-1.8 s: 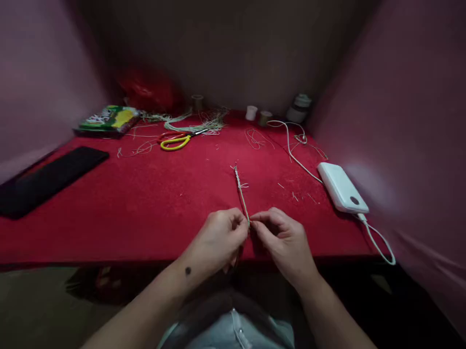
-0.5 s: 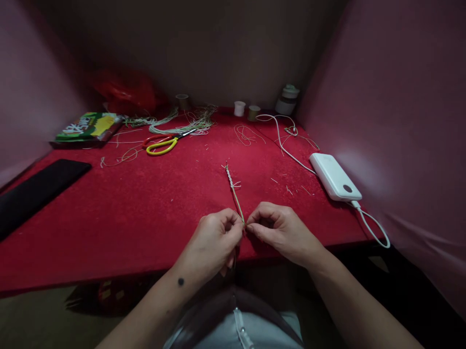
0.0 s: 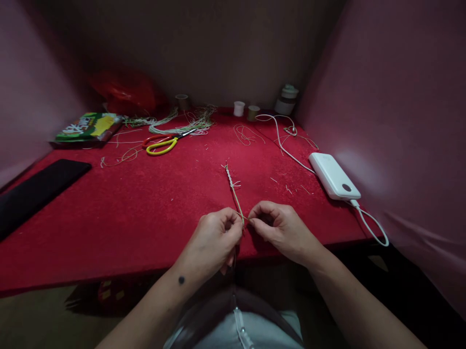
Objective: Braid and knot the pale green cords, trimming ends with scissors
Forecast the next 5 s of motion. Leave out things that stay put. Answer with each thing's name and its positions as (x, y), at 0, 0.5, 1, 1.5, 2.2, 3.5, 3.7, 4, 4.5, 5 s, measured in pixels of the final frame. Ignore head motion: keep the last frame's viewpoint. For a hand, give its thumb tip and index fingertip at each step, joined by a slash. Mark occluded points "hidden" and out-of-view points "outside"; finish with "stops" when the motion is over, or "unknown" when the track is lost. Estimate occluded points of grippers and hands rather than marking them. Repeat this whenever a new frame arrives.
right hand: (252, 221)/(249, 225) (246, 213)/(243, 216) (258, 213)/(244, 216) (248, 213)/(245, 212) (240, 213)/(225, 203) (239, 211)/(231, 211) (239, 213)/(228, 211) (238, 214)/(232, 213) (237, 214)/(236, 218) (248, 226)/(244, 232)

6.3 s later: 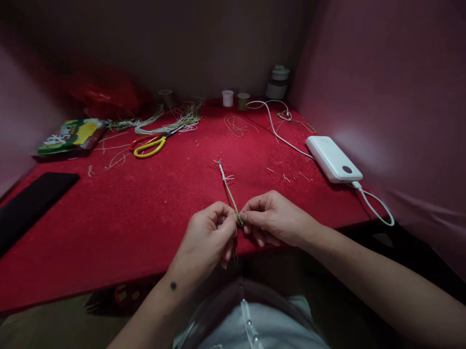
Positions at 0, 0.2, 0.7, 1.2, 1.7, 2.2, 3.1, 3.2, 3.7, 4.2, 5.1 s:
right hand: (240, 216)/(245, 230) (240, 217)/(246, 229) (238, 219)/(243, 226) (238, 217)/(243, 223) (245, 220)/(246, 225) (240, 217)/(246, 223) (241, 218)/(244, 221) (240, 217)/(245, 221) (241, 216)/(248, 222) (240, 214)/(248, 221) (243, 216)/(238, 219)

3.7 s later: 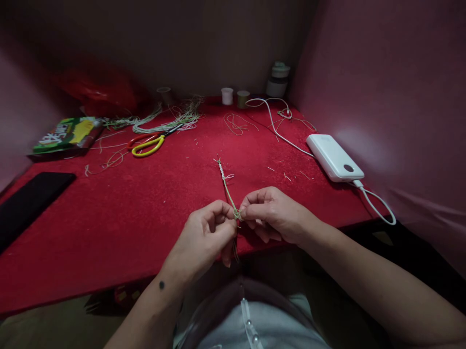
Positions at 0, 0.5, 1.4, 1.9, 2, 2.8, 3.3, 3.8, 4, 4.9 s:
left hand: (240, 221)/(238, 225) (243, 212)/(237, 230) (240, 213)/(234, 233) (242, 218)/(235, 231) (242, 219)/(235, 230) (244, 221)/(236, 234) (244, 219)/(236, 233) (243, 221)/(236, 232) (244, 222)/(236, 230) (238, 221)/(233, 229)
right hand: (241, 215)/(249, 221) (240, 214)/(248, 221) (243, 215)/(238, 219) (242, 212)/(240, 215) (241, 211)/(241, 211) (245, 199)/(245, 200) (249, 216)/(249, 219) (266, 205)/(266, 206) (263, 194)/(265, 194) (242, 208)/(240, 202)

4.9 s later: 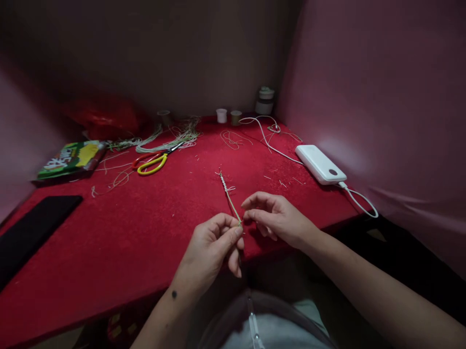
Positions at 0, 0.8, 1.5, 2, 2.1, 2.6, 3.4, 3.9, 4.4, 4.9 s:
left hand: (245, 226)/(241, 235) (237, 218)/(246, 217) (241, 220)/(236, 225) (237, 212)/(230, 215) (236, 211)/(229, 211) (235, 215)/(234, 202) (234, 207)/(231, 210) (235, 212)/(239, 215) (233, 206)/(228, 210) (232, 203)/(226, 207)
right hand: (248, 215)/(245, 210) (240, 220)/(243, 227) (245, 208)/(245, 214) (236, 210)/(231, 211) (238, 209)/(232, 210) (237, 215)/(234, 218) (233, 216)/(230, 220) (231, 215)/(231, 219) (234, 219)/(234, 225) (237, 225)/(238, 230)

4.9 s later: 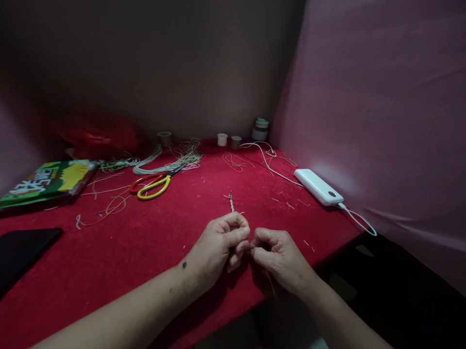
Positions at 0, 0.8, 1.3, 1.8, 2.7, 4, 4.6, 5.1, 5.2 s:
pale green braided cord: (248, 244) (245, 245) (249, 245) (249, 249) (247, 248) (251, 231) (234, 233) (224, 213) (222, 211)
left hand: (254, 228)/(246, 232) (249, 311)/(263, 301) (248, 246)/(253, 247) (249, 245)/(244, 260) (250, 253)/(252, 253) (218, 218)/(223, 213) (225, 205)/(223, 205) (225, 202)/(226, 210) (224, 201)/(223, 208)
right hand: (255, 252)/(258, 259) (255, 249)/(255, 255) (254, 244)/(255, 252) (253, 249)/(257, 263) (252, 219)/(252, 229) (234, 199)/(235, 200) (229, 188)/(230, 186) (221, 174)/(225, 176) (222, 178)/(224, 178)

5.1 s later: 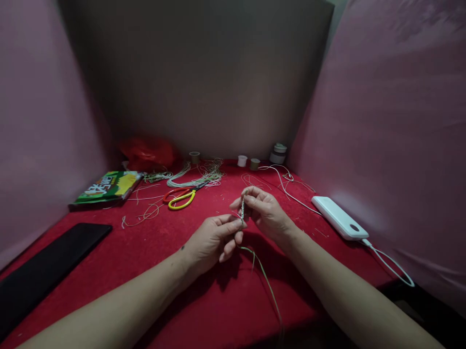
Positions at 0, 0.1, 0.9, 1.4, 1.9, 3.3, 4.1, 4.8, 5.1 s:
pale green braided cord: (242, 231) (240, 228) (236, 224) (236, 225) (237, 224) (241, 218) (239, 224) (237, 227) (240, 230)
left hand: (243, 221)/(243, 228) (242, 219)/(241, 226) (238, 217)/(235, 221) (238, 220)/(234, 223) (240, 220)/(233, 226) (241, 216)/(236, 222) (242, 218)/(236, 224) stops
right hand: (243, 195)/(245, 196) (243, 198)/(244, 198) (250, 200)/(251, 204) (253, 197)/(254, 200) (253, 198)/(254, 201) (246, 203)/(242, 212) (241, 218)/(236, 215) (237, 217)/(235, 214) (236, 218)/(237, 221)

